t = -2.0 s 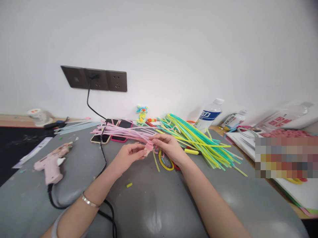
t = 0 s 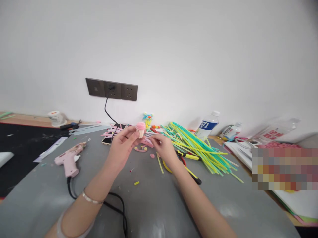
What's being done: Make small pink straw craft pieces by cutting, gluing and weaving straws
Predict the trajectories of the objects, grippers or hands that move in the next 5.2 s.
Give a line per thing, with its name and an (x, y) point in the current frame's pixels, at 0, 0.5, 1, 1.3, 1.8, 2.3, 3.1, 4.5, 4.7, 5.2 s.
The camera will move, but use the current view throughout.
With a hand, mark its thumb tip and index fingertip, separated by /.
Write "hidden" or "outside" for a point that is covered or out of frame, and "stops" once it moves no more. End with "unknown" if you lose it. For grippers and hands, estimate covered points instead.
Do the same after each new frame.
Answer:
pink and cream cup-shaped craft piece: (141, 130) (149, 133) (139, 135) (145, 134) (146, 143) stops
pink hot glue gun: (69, 159) (69, 155) (123, 129) (171, 132) (176, 138) (172, 140) (168, 142) (169, 143) (169, 143) (174, 139)
left hand: (141, 132)/(141, 129) (147, 135)/(149, 131) (136, 137)/(136, 128) (147, 138)/(145, 133) (148, 145)/(148, 143) stops
right hand: (146, 140)/(146, 144) (131, 148)/(123, 142) (125, 140)/(124, 144) (174, 139)/(174, 148) (176, 140)/(168, 143) (171, 143)/(169, 154) (167, 147)/(166, 156) (168, 148)/(173, 162) (168, 147)/(169, 159) (174, 143)/(176, 159)

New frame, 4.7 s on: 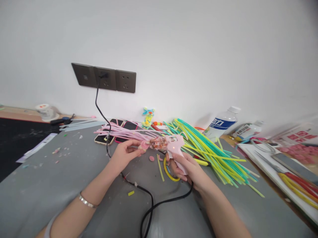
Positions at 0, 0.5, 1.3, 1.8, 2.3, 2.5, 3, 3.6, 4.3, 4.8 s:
pink and cream cup-shaped craft piece: (144, 147) (144, 146) (150, 152) (146, 148) (145, 145) (146, 145) (151, 154) stops
pink hot glue gun: (172, 146) (178, 143) (48, 167) (61, 172) stops
small pink coiled disc: (152, 159) (152, 159) (152, 159) (152, 159) (152, 158) (152, 158) (162, 146) (156, 130) (151, 142) (150, 144)
left hand: (147, 150)/(144, 145) (147, 150)/(144, 145) (152, 156)/(151, 152) (149, 151)/(148, 146) (147, 146)/(147, 143) (149, 147)/(148, 144) (154, 157)/(152, 156) stops
right hand: (171, 152)/(171, 165) (179, 148)/(180, 167) (58, 181)/(56, 154) (113, 201)/(114, 195) (153, 159)/(149, 161) (154, 158)/(151, 158) (162, 146)/(161, 146) (155, 133)/(155, 134) (152, 141)/(150, 144) (152, 144)/(150, 145)

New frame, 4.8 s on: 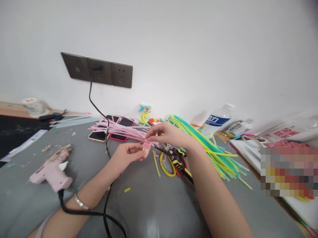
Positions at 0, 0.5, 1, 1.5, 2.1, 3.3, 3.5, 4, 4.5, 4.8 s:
pink and cream cup-shaped craft piece: (146, 149) (146, 149) (146, 148) (146, 148) (146, 147) (143, 145) (143, 144) (140, 143) stops
left hand: (149, 152)/(148, 150) (149, 153)/(148, 150) (149, 153)/(147, 151) (149, 152)/(147, 150) (149, 152)/(147, 150) (146, 148)/(143, 146) (143, 146)/(139, 145) (140, 146)/(135, 145) stops

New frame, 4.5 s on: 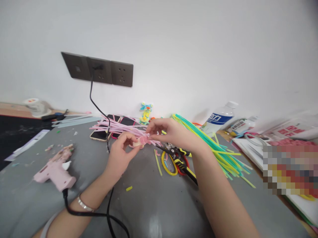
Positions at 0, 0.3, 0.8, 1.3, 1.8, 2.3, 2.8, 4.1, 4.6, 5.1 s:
pink and cream cup-shaped craft piece: (141, 141) (140, 141) (140, 142) (140, 142) (140, 142) (140, 142) (141, 137) (147, 143) (148, 145) (148, 146)
small pink coiled disc: (145, 139) (144, 139) (144, 140) (144, 140) (144, 140) (144, 140) (142, 131) (150, 136) (151, 138) (151, 140)
left hand: (140, 144)/(136, 144) (141, 144)/(136, 144) (140, 144)/(136, 144) (139, 144)/(135, 144) (139, 144)/(135, 144) (139, 144)/(136, 143) (142, 139)/(139, 140) (147, 146)/(146, 145) stops
right hand: (149, 137)/(148, 138) (147, 138)/(149, 141) (147, 139)/(148, 142) (148, 138)/(148, 143) (147, 139)/(149, 143) (147, 139)/(149, 142) (157, 130)/(169, 140) (154, 135)/(151, 137) (154, 137)/(152, 139) (153, 138)/(152, 141)

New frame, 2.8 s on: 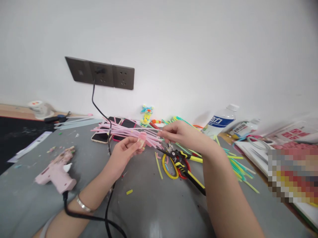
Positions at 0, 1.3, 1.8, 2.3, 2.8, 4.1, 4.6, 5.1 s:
pink and cream cup-shaped craft piece: (142, 140) (148, 146) (149, 149) stops
small pink coiled disc: (143, 134) (151, 139) (152, 141) stops
left hand: (142, 142)/(140, 143) (148, 149)/(147, 148) (149, 150)/(148, 150) stops
right hand: (158, 133)/(170, 143) (155, 138)/(152, 140) (154, 140)/(153, 142) stops

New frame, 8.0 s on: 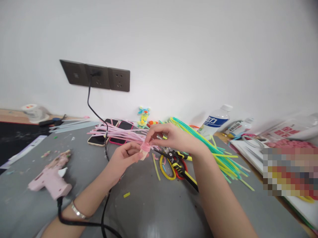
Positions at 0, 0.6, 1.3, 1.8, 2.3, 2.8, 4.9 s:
pink and cream cup-shaped craft piece: (145, 151) (144, 150) (138, 144) (124, 136) (125, 135) (139, 143) (140, 148)
small pink coiled disc: (147, 144) (146, 143) (138, 140) (123, 131) (124, 130) (141, 138) (145, 146)
left hand: (146, 153)/(144, 152) (145, 152)/(144, 150) (143, 149)/(142, 145) (129, 139)/(128, 136) (129, 139)/(128, 135) (142, 147)/(142, 145) (140, 148)/(138, 147)
right hand: (150, 143)/(146, 146) (152, 139)/(148, 137) (158, 140)/(153, 138) (151, 149)/(147, 150) (142, 154)/(144, 154) (153, 132)/(152, 132) (60, 184)/(69, 167)

